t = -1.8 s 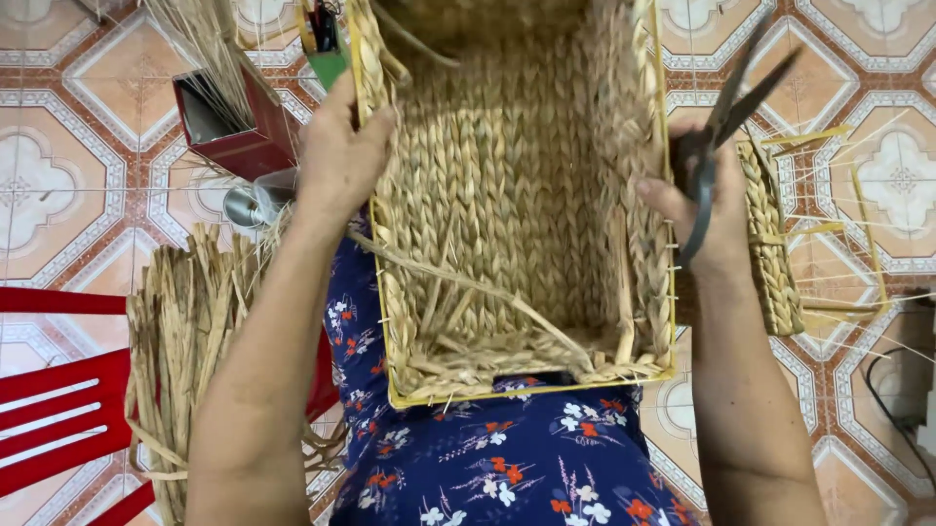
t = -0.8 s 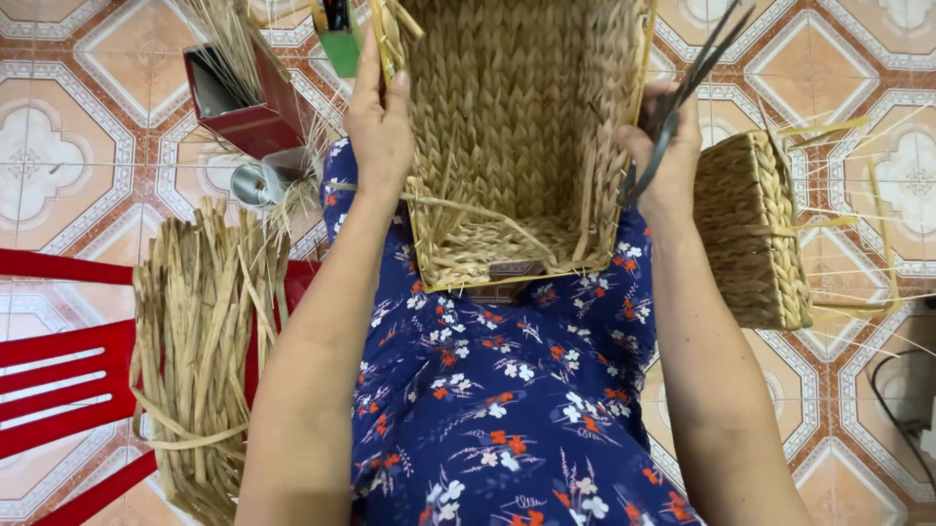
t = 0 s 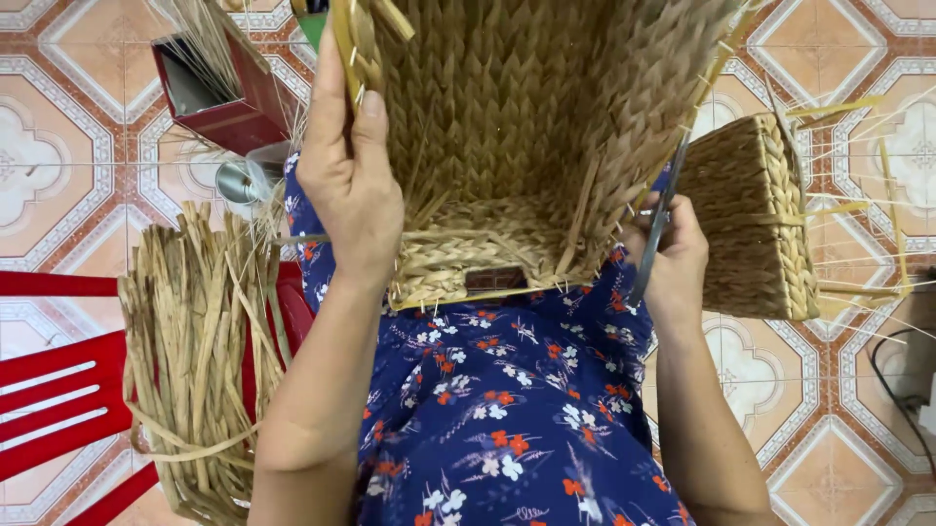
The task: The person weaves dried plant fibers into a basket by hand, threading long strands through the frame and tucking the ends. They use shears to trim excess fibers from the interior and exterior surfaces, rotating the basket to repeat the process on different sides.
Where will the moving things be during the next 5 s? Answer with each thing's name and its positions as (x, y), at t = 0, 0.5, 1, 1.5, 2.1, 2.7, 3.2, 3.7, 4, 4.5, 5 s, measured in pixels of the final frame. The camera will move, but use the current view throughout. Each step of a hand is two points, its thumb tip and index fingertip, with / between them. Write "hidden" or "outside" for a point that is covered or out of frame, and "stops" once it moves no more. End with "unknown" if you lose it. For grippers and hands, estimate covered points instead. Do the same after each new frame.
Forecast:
woven rectangular basket with yellow rim: (512, 146) (484, 164) (493, 167) (501, 164) (505, 167) (506, 160) (508, 159) (509, 166) (511, 163) (508, 164) (502, 164)
black metal shears: (663, 212) (681, 204) (681, 234) (675, 238) (687, 243) (684, 300) (650, 310) (727, 316) (704, 315) (711, 300) (666, 297)
thick dried fiber offcut: (579, 216) (596, 219) (597, 210) (589, 217) (600, 205) (611, 201) (611, 201) (613, 190) (631, 186) (598, 182) (606, 199)
left hand: (372, 95)/(328, 45) (332, 137)/(280, 90) (345, 96)/(292, 44) (355, 93)/(314, 42) (357, 84)/(305, 32) (559, 282)/(557, 269) (572, 274)/(573, 262) (612, 268)/(604, 249) (621, 265)/(602, 266) (580, 242)/(578, 234) (596, 269)/(585, 261)
right hand: (623, 229)/(640, 209) (631, 222)/(654, 206) (626, 252)/(654, 232) (622, 253)/(647, 238) (636, 254)/(666, 236) (674, 345)/(687, 270) (661, 354)/(649, 292) (728, 376)/(746, 306) (708, 364)/(711, 308) (714, 353)/(725, 294) (662, 353)/(660, 286)

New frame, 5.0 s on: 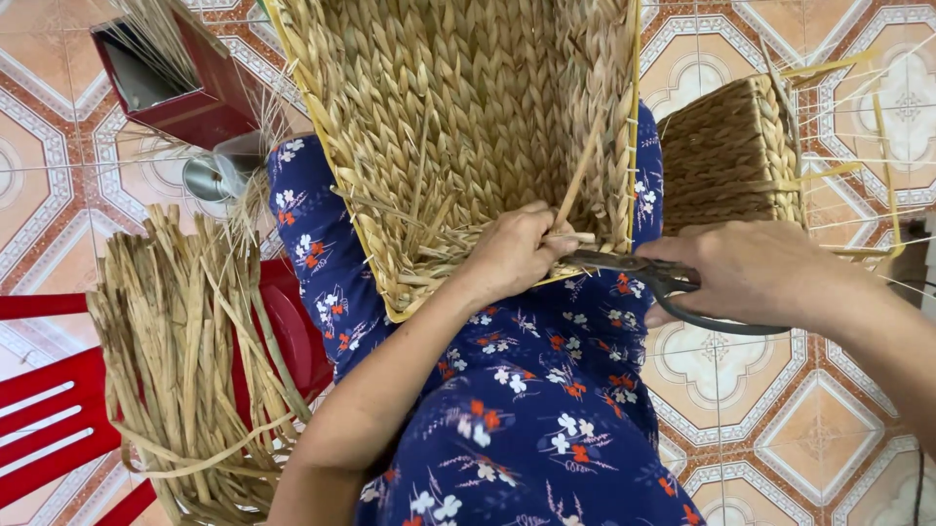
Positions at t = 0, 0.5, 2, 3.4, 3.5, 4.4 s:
woven rectangular basket with yellow rim: (468, 143) (469, 133) (471, 113) (455, 103) (455, 103) (464, 115)
black metal shears: (646, 269) (643, 242) (577, 248) (595, 108) (598, 117) (511, 230)
thick dried fiber offcut: (579, 172) (454, 134) hidden hidden hidden hidden
left hand: (575, 246)/(564, 237) (517, 179)/(523, 179) (382, 157)/(357, 98) (349, 105)/(303, 41) (350, 111)/(303, 46) (425, 183)/(427, 181)
right hand: (645, 327)/(640, 257) (625, 286)/(650, 252) (562, 275)/(568, 242) (563, 134)/(592, 100) (565, 131)/(591, 97) (506, 267)/(515, 210)

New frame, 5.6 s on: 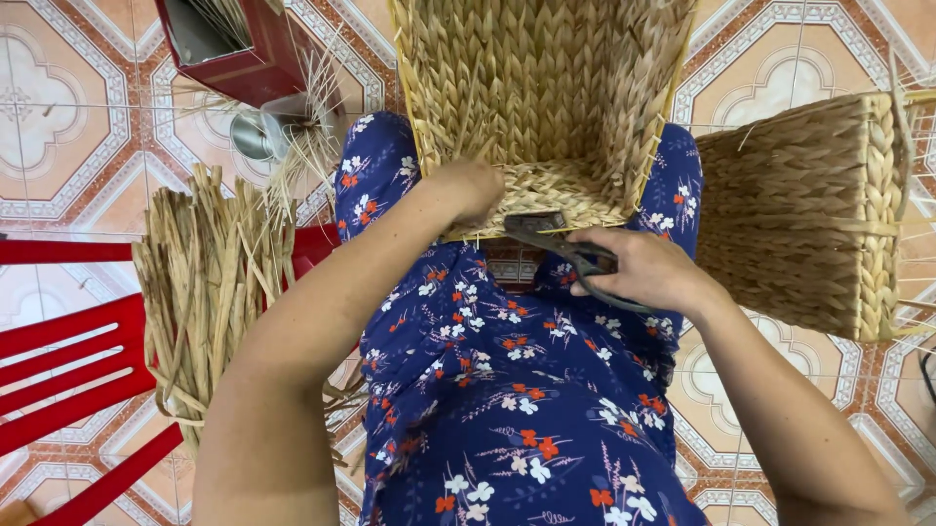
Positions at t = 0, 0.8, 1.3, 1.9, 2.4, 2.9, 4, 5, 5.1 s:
woven rectangular basket with yellow rim: (538, 110) (540, 106) (540, 106) (544, 105) (548, 107) (552, 102) (560, 111) (552, 108) (549, 107)
black metal shears: (567, 251) (560, 249) (540, 230) (563, 247) (581, 228) (562, 209) (597, 228) (630, 281) (627, 284)
left hand: (468, 218)/(476, 212) (472, 185)/(474, 176) (474, 186)/(474, 184) (486, 159)/(495, 147) (531, 170)/(524, 169) (535, 167)/(527, 168) (549, 190)/(540, 187) (576, 179)/(580, 176) (585, 193)/(581, 188)
right hand: (574, 294)/(574, 241) (564, 285)/(559, 232) (537, 268)/(539, 216) (572, 289)/(565, 232) (584, 268)/(590, 212) (563, 243)/(568, 197) (602, 272)/(608, 215) (643, 318)/(637, 270) (636, 324)/(635, 275)

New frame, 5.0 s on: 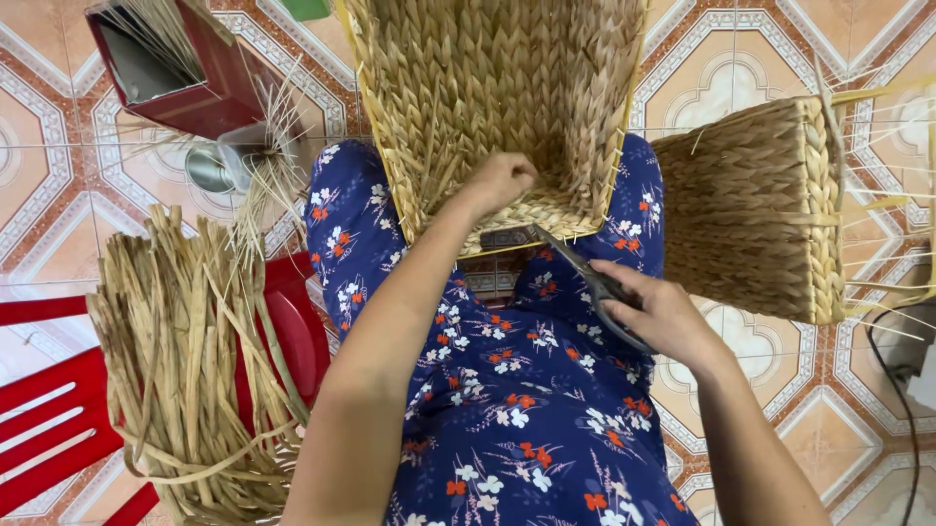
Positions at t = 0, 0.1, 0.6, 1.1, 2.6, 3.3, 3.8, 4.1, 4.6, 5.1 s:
woven rectangular basket with yellow rim: (500, 117) (497, 116) (496, 116) (492, 113) (484, 106) (488, 105) (494, 105) (498, 104) (489, 112) (486, 116)
black metal shears: (589, 278) (587, 281) (581, 279) (580, 280) (599, 258) (571, 226) (556, 214) (542, 204) (537, 205) (486, 226)
left hand: (530, 183)/(534, 180) (540, 196)/(536, 192) (532, 186)/(525, 185) (553, 185)/(553, 179) (546, 164)/(550, 157) (543, 154)/(544, 152) (504, 177)/(499, 173) (512, 166)/(511, 161) (497, 143)/(497, 146) (449, 168)/(447, 162)
right hand: (605, 312)/(595, 266) (599, 318)/(594, 271) (592, 319)/(592, 268) (588, 318)/(587, 266) (596, 297)/(609, 244) (569, 240)/(586, 226) (555, 247)/(573, 199) (532, 236)/(557, 204) (540, 226)/(558, 214) (494, 255)/(495, 218)

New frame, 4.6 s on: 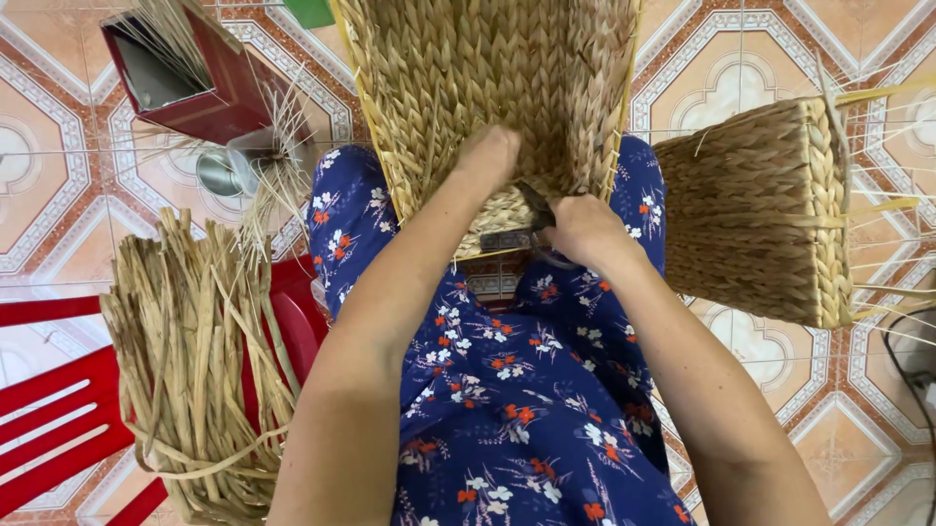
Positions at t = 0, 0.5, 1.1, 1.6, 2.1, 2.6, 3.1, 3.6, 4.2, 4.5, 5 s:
black metal shears: (541, 213) (488, 235) (474, 228) (486, 224) (474, 226) (469, 227) (467, 226) (480, 227) (477, 224) stops
left hand: (502, 149)/(502, 152) (454, 173)/(452, 167) (444, 179)/(446, 173) (447, 168)/(445, 160) (446, 184)/(442, 168) (444, 188)/(443, 172) (445, 188)/(443, 174) (455, 158)/(448, 152) (444, 168)/(440, 156) (455, 186)/(448, 163) (454, 179)/(449, 164)
right hand: (544, 235)/(563, 222) (496, 265)/(498, 227) (486, 258)/(473, 218) (491, 257)/(493, 211) (476, 250)/(479, 214) (476, 249)/(465, 216) (474, 249)/(475, 224) (489, 249)/(485, 224) (470, 252)/(478, 216) (466, 245)/(479, 218) (466, 234)/(474, 219)

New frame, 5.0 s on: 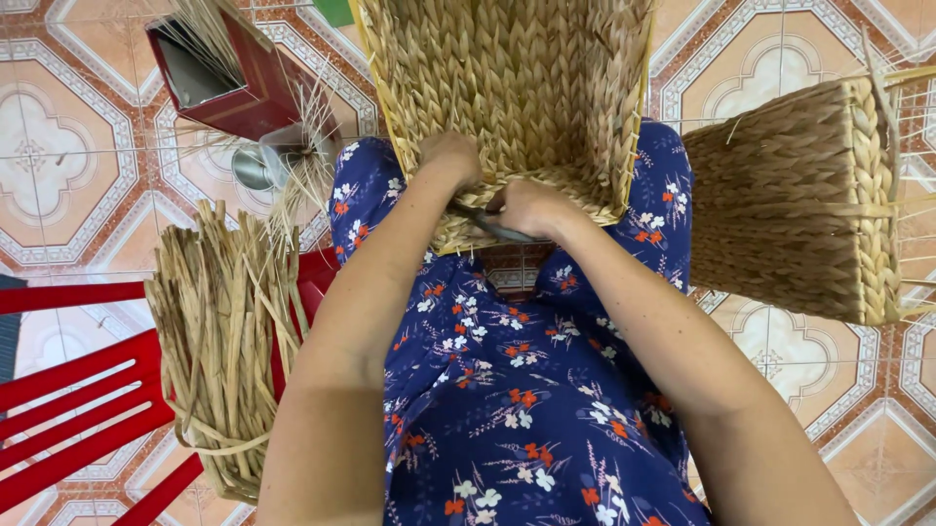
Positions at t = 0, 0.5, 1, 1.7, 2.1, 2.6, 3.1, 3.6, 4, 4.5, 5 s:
black metal shears: (484, 221) (478, 220) (495, 217) (477, 215) (519, 196) (511, 205) (500, 205) (531, 208) (532, 213) (506, 189) (501, 192)
left hand: (469, 174)/(464, 159) (468, 169)/(462, 160) (465, 136)/(457, 125) (466, 158)/(462, 148) (465, 154)/(462, 148) (466, 165)/(463, 156) (472, 161)/(472, 157) (469, 156)/(466, 148) (468, 157)/(466, 151) (472, 154)/(468, 149) (471, 149)/(467, 146)
right hand: (478, 230)/(488, 214) (476, 232)/(491, 216) (489, 244)/(507, 204) (469, 235)/(473, 211) (512, 226)/(521, 190) (513, 234)/(518, 191) (505, 226)/(520, 201) (527, 232)/(540, 207) (532, 235)/(537, 200) (505, 215)/(501, 187) (504, 216)/(510, 192)

